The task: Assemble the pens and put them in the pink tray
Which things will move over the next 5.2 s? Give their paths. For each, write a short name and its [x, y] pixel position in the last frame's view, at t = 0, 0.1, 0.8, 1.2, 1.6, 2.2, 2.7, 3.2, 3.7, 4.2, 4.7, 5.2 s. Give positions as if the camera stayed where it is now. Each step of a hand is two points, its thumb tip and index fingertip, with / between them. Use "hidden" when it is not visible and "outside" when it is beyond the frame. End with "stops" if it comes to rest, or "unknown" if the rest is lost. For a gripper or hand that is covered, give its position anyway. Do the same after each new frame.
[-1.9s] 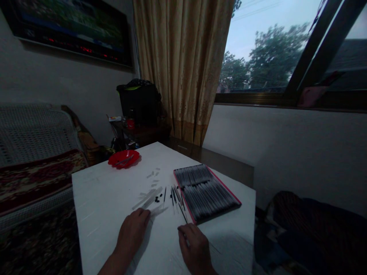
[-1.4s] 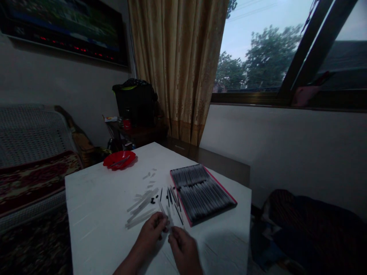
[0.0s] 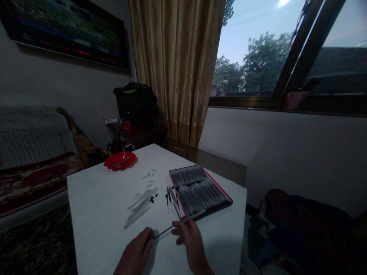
translucent pen barrel: [188, 218] [188, 218] [190, 221] [192, 217] [192, 216] [189, 220] [189, 222] [188, 223] [180, 224] [177, 224] [175, 219] [175, 221]
left hand: [153, 239]/[153, 244] [154, 239]/[154, 244] [171, 211]/[175, 205] [165, 197]/[167, 195] [166, 200]/[168, 199] [171, 230]/[169, 228] [169, 229]/[169, 227] [171, 230]/[170, 228] [167, 232]/[165, 232] [165, 231]/[163, 231] stops
right hand: [181, 219]/[179, 222] [180, 220]/[178, 223] [178, 224]/[175, 225] [181, 218]/[180, 222] [182, 218]/[181, 220] [175, 225]/[175, 224] [174, 227]/[175, 225] [173, 228]/[175, 227] [174, 227]/[174, 220] [172, 222]/[171, 219] [169, 219]/[168, 221] [168, 221]/[170, 224]

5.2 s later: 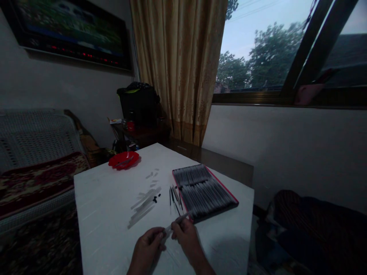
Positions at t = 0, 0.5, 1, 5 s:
translucent pen barrel: [178, 222] [179, 220] [182, 215] [162, 243]
left hand: [166, 232]/[165, 231] [165, 232]/[165, 231] [172, 232]/[171, 233] [153, 237]/[155, 237]

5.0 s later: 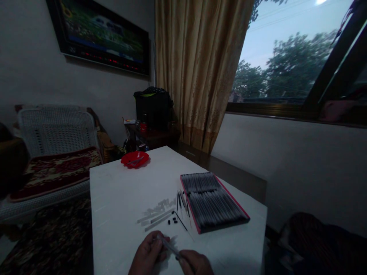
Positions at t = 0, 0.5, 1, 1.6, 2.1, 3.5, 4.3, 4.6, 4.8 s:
translucent pen barrel: [169, 246] [187, 216] [201, 205] hidden hidden hidden hidden hidden hidden
translucent pen barrel: hidden [162, 248] [162, 248] [162, 248] [165, 243] [141, 230] [141, 235] [150, 236] [152, 237]
clear pen tip cap: hidden hidden [163, 265] [163, 265] [163, 265] [163, 265] [168, 260] [170, 247] [172, 249]
left hand: [161, 238]/[162, 238] [160, 221]/[160, 215] [144, 228]/[144, 223] [147, 226]/[146, 223] [152, 250]/[155, 250] [146, 233]/[147, 233] [150, 236]/[149, 236] [157, 241]/[159, 242] [159, 242]/[161, 243]

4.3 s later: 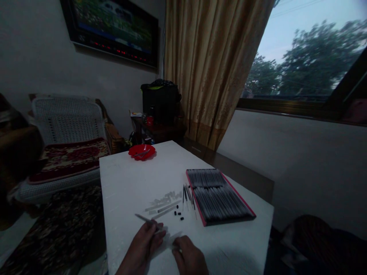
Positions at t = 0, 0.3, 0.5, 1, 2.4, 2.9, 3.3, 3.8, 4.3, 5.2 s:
translucent pen barrel: [150, 222] [158, 224] [160, 225] [161, 226] [170, 241] [170, 246] [170, 243] [152, 217] [151, 225] [149, 225]
clear pen tip cap: [174, 247] [177, 236] [179, 237] [178, 237] hidden hidden hidden hidden hidden hidden
small black end plug: [182, 218] [182, 218] [182, 218] [182, 218] [182, 218] [182, 218] [182, 218] [183, 219] [172, 233] [169, 232]
left hand: [159, 224]/[157, 224] [166, 230]/[166, 230] [168, 230]/[169, 231] [170, 231]/[170, 231] unknown
right hand: [176, 250]/[172, 249] [180, 237]/[174, 242] [181, 238]/[176, 247] [182, 236]/[177, 242] [185, 225]/[184, 225] [182, 231]/[180, 234] [183, 226]/[178, 229] [186, 219]/[181, 219] [174, 231]/[172, 234] [170, 236]/[168, 234]

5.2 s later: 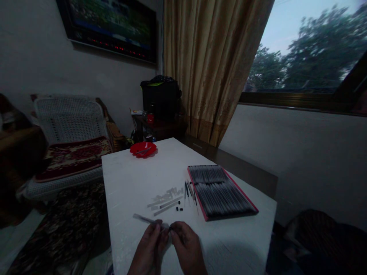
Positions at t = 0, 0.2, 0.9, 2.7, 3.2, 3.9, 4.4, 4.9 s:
translucent pen barrel: [150, 221] [149, 221] [153, 221] hidden [218, 203] hidden hidden hidden
translucent pen barrel: hidden hidden [164, 209] [164, 209] [164, 209] [177, 213] [175, 219] [180, 221]

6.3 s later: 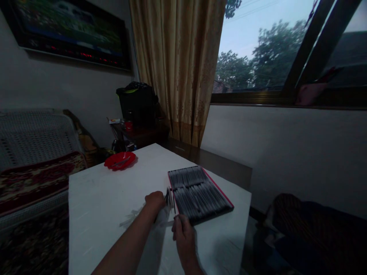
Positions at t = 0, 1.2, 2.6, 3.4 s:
translucent pen barrel: [171, 223] [175, 230] [180, 224] [179, 227]
right hand: [176, 217]/[173, 223] [179, 223]/[175, 231] [178, 222]/[176, 225] [173, 225]/[170, 231]

